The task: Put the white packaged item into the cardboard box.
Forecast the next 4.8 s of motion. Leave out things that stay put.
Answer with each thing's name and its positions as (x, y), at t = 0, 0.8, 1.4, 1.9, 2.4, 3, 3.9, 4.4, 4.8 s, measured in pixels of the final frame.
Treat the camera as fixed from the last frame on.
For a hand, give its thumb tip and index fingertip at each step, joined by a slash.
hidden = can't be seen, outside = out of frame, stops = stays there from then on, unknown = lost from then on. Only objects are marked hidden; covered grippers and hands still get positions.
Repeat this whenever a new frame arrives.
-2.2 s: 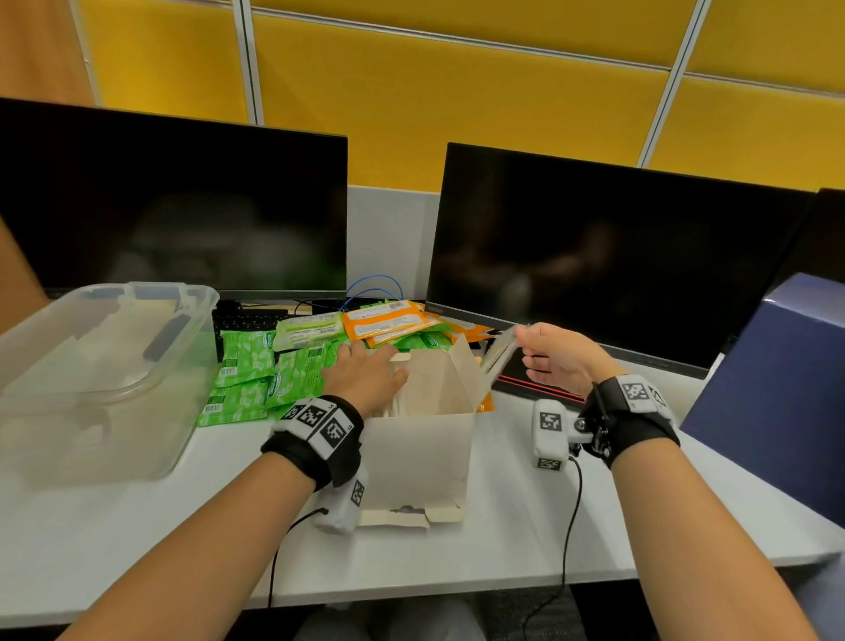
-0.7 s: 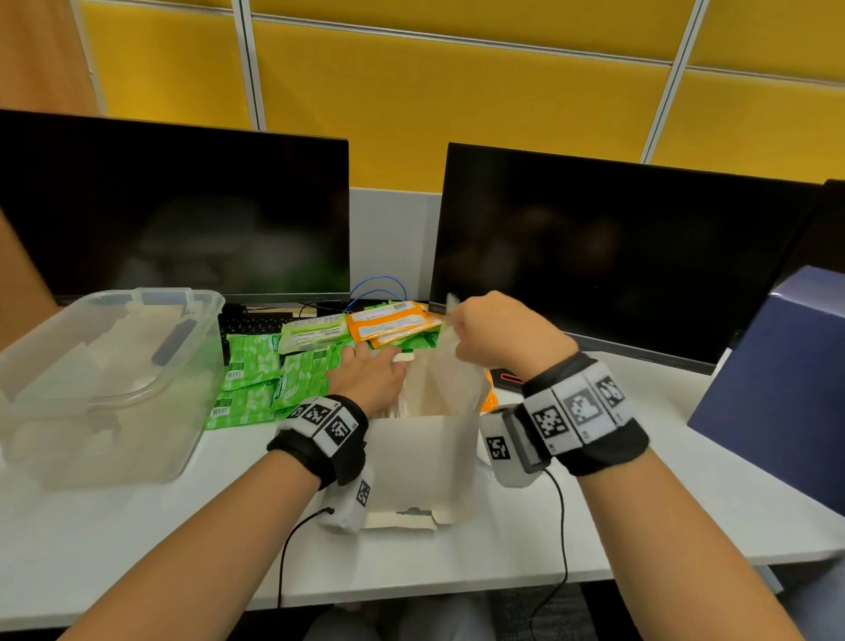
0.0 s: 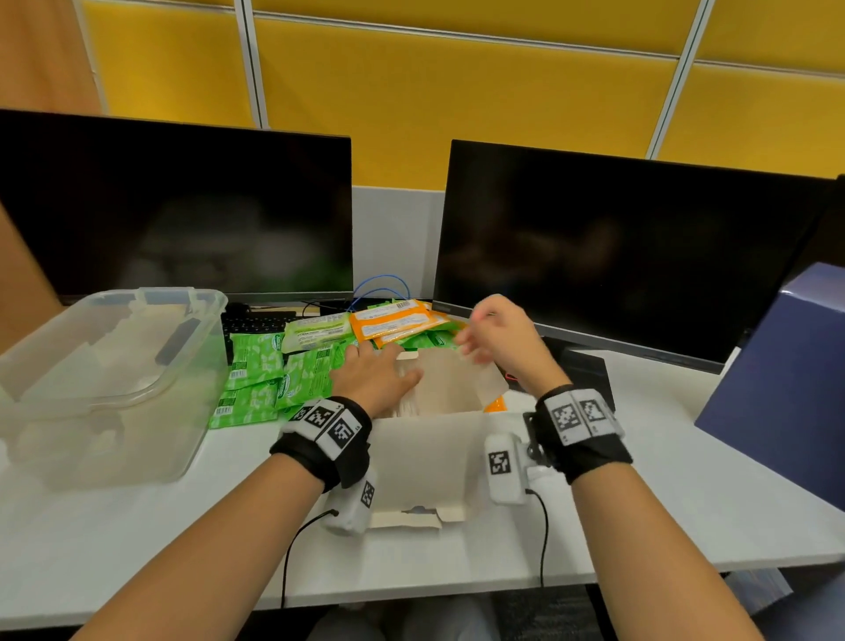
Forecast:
blue and white cardboard mask box: (425, 430) (424, 429) (421, 433) (457, 436) (541, 418) (496, 416) (478, 411) stops
white mask in clear wrapper: hidden (512, 359) (435, 380) hidden hidden hidden hidden hidden hidden
left hand: (419, 366)/(399, 346) (409, 363)/(397, 349) (404, 359)/(392, 351) (416, 327)/(430, 353) (409, 400)/(413, 393) (376, 380)/(407, 347) (402, 414)/(397, 403) (397, 365)/(397, 367) (384, 267)/(389, 274)
right hand: (473, 331)/(470, 327) (509, 353)/(532, 332) (449, 348)/(446, 347) (420, 341)/(448, 359) (480, 358)/(539, 340) (425, 355)/(482, 335) (414, 349)/(467, 330) (421, 341)/(466, 329) (489, 320)/(485, 348)

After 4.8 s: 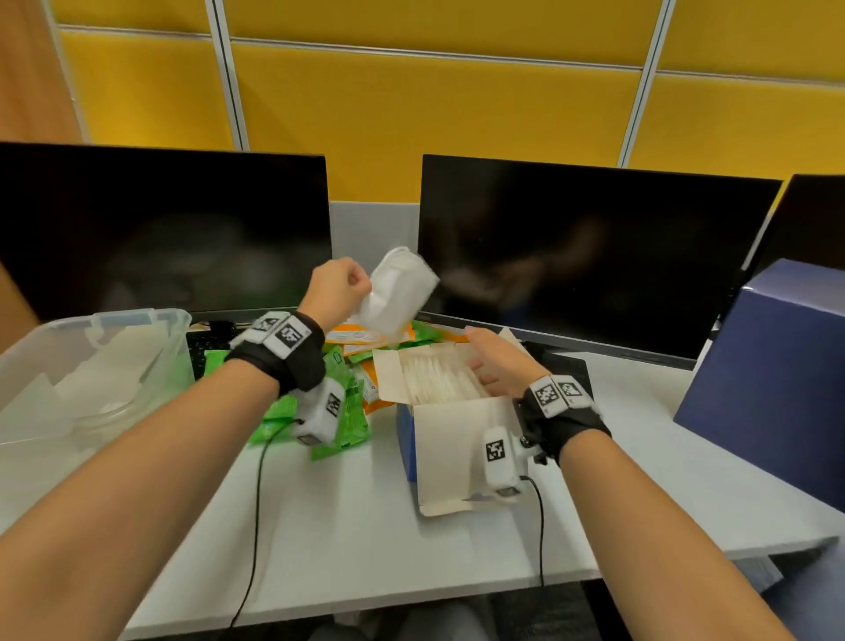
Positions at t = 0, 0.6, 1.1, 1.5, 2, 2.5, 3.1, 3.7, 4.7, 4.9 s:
white mask in clear wrapper: (396, 293) (464, 315) (490, 311) (478, 354) hidden hidden hidden hidden hidden hidden
left hand: (360, 280)/(365, 287) (441, 332)/(431, 328) (473, 372)/(435, 321) (467, 370)/(436, 337) (465, 366)/(437, 341) (387, 338)/(394, 334) (355, 375)/(346, 365) (352, 366)/(342, 373) (478, 370)/(457, 343) (481, 376)/(464, 344)
right hand: (464, 327)/(463, 354) (467, 335)/(475, 331) (511, 303)/(516, 298) (503, 333)/(495, 322) (472, 384)/(478, 383) (421, 357)/(446, 367) (417, 360)/(445, 364) (418, 360)/(445, 364) (461, 332)/(474, 322) (477, 329)/(493, 316)

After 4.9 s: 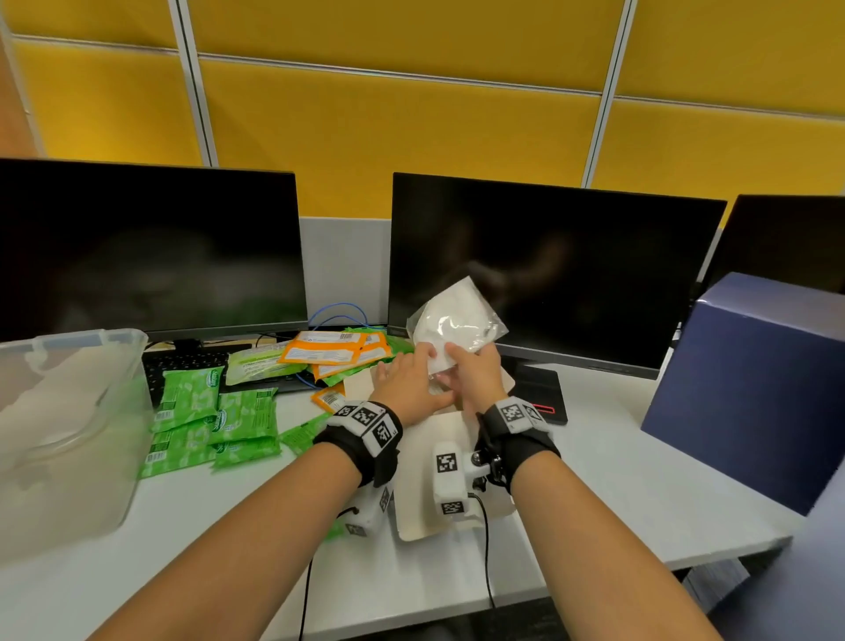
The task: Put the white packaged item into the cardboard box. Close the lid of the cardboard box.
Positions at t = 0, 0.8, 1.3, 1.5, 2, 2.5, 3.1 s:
blue and white cardboard mask box: (436, 439) (434, 439) (435, 438) (433, 438) (470, 444) (554, 433) (551, 435)
white mask in clear wrapper: (456, 322) (452, 361) (447, 372) hidden hidden hidden hidden
left hand: (454, 391)/(437, 360) (448, 395)/(429, 372) (449, 393)/(428, 365) (445, 391)/(428, 363) (426, 356)/(432, 359) (396, 450)/(377, 414) (346, 392)/(325, 391)
right hand: (449, 344)/(465, 331) (478, 365)/(482, 354) (458, 355)/(449, 341) (449, 395)/(454, 388) (456, 372)/(471, 351) (452, 371)/(465, 347) (394, 375)/(418, 391)

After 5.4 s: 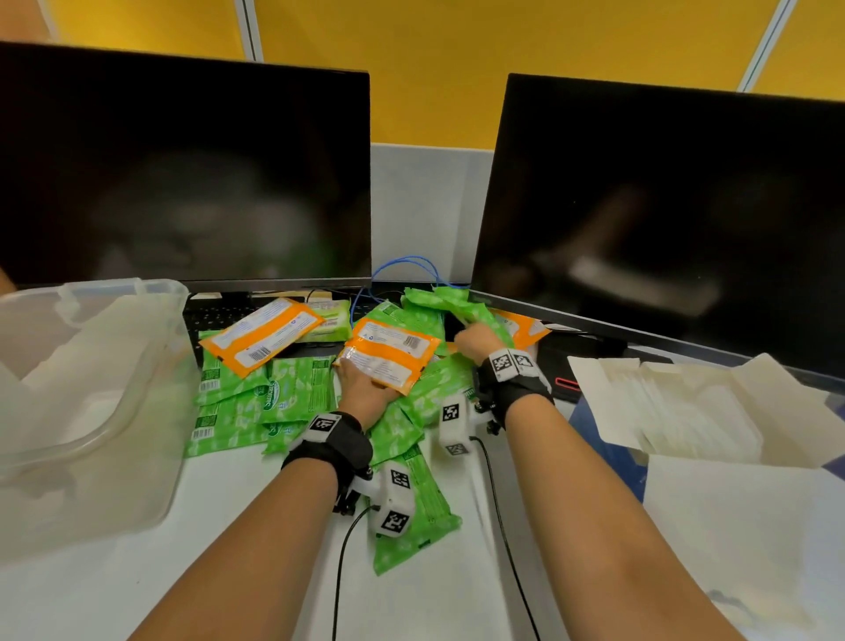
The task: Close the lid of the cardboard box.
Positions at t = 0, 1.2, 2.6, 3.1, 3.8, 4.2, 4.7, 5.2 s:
blue and white cardboard mask box: (713, 469) (713, 469) (533, 448) (530, 450) (533, 448) (549, 427) (577, 434) (574, 438)
orange and white packet: (389, 353) (392, 359) (419, 387) stops
left hand: (407, 384)/(349, 355) (384, 385)/(377, 362) (472, 355)/(492, 349) (519, 371)/(495, 336) (538, 384)/(537, 357) (484, 356)/(500, 361) (525, 375)/(525, 407) (554, 400)/(527, 361)
right hand: (450, 345)/(459, 351) (455, 382)/(447, 362) (671, 347)/(647, 347) (562, 400)/(562, 371) (609, 417)/(638, 388) (699, 402)/(654, 378) (707, 336)/(672, 321) (551, 389)/(549, 341)

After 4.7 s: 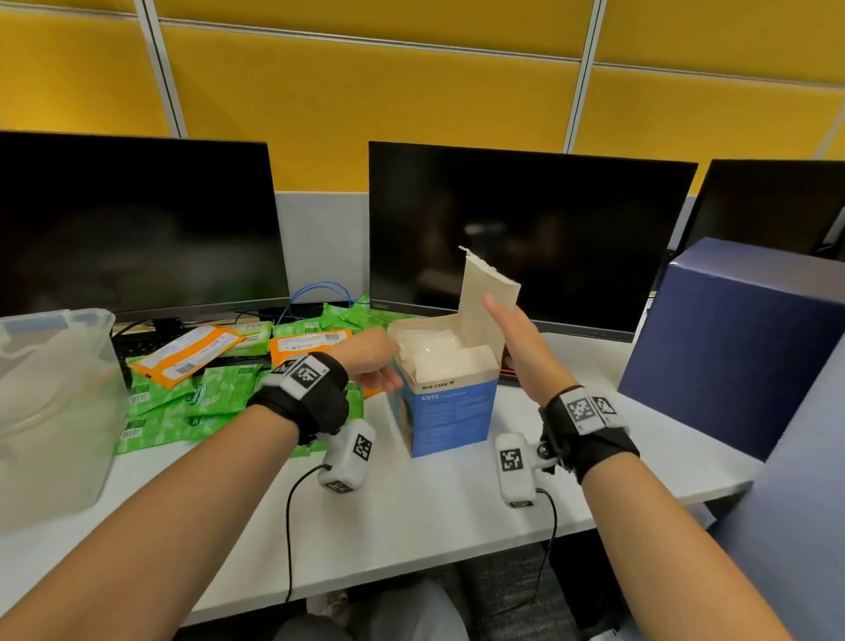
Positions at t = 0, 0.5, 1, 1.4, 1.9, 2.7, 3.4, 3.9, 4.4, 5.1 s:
left hand: (396, 346)/(397, 368) (421, 364)/(407, 342) (402, 357)/(388, 343) (400, 368)/(392, 351) (399, 366)/(393, 340) (401, 346)/(396, 336) (408, 352)/(400, 336) (407, 352)/(407, 343) (402, 350)/(399, 345) (396, 349)/(396, 348)
right hand: (486, 297)/(481, 295) (406, 348)/(403, 316) (409, 349)/(406, 322) (405, 360)/(405, 333) (402, 346)/(395, 317) (409, 337)/(400, 324) (413, 360)/(414, 345) (428, 370)/(422, 363) (426, 359)/(423, 335) (436, 354)/(429, 335)

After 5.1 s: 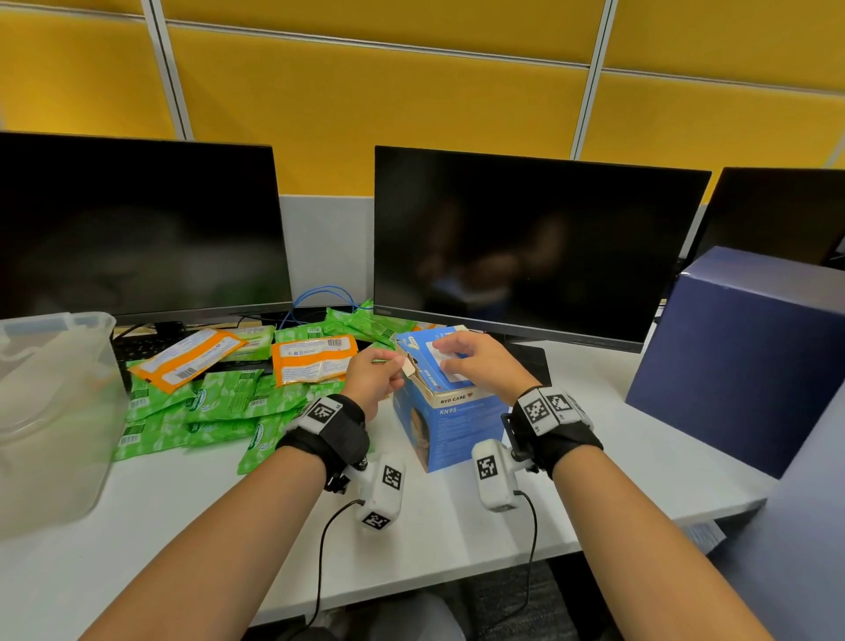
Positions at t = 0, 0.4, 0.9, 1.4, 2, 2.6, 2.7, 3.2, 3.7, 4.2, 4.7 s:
right hand: (441, 363)/(434, 343) (441, 365)/(433, 344) (412, 365)/(430, 362) (419, 366)/(427, 371) (425, 358)/(425, 365) (424, 357)/(425, 366) (425, 357)/(426, 365) (424, 358)/(424, 366) (425, 357)/(425, 365) (420, 359)/(424, 368) (453, 352)/(480, 347)

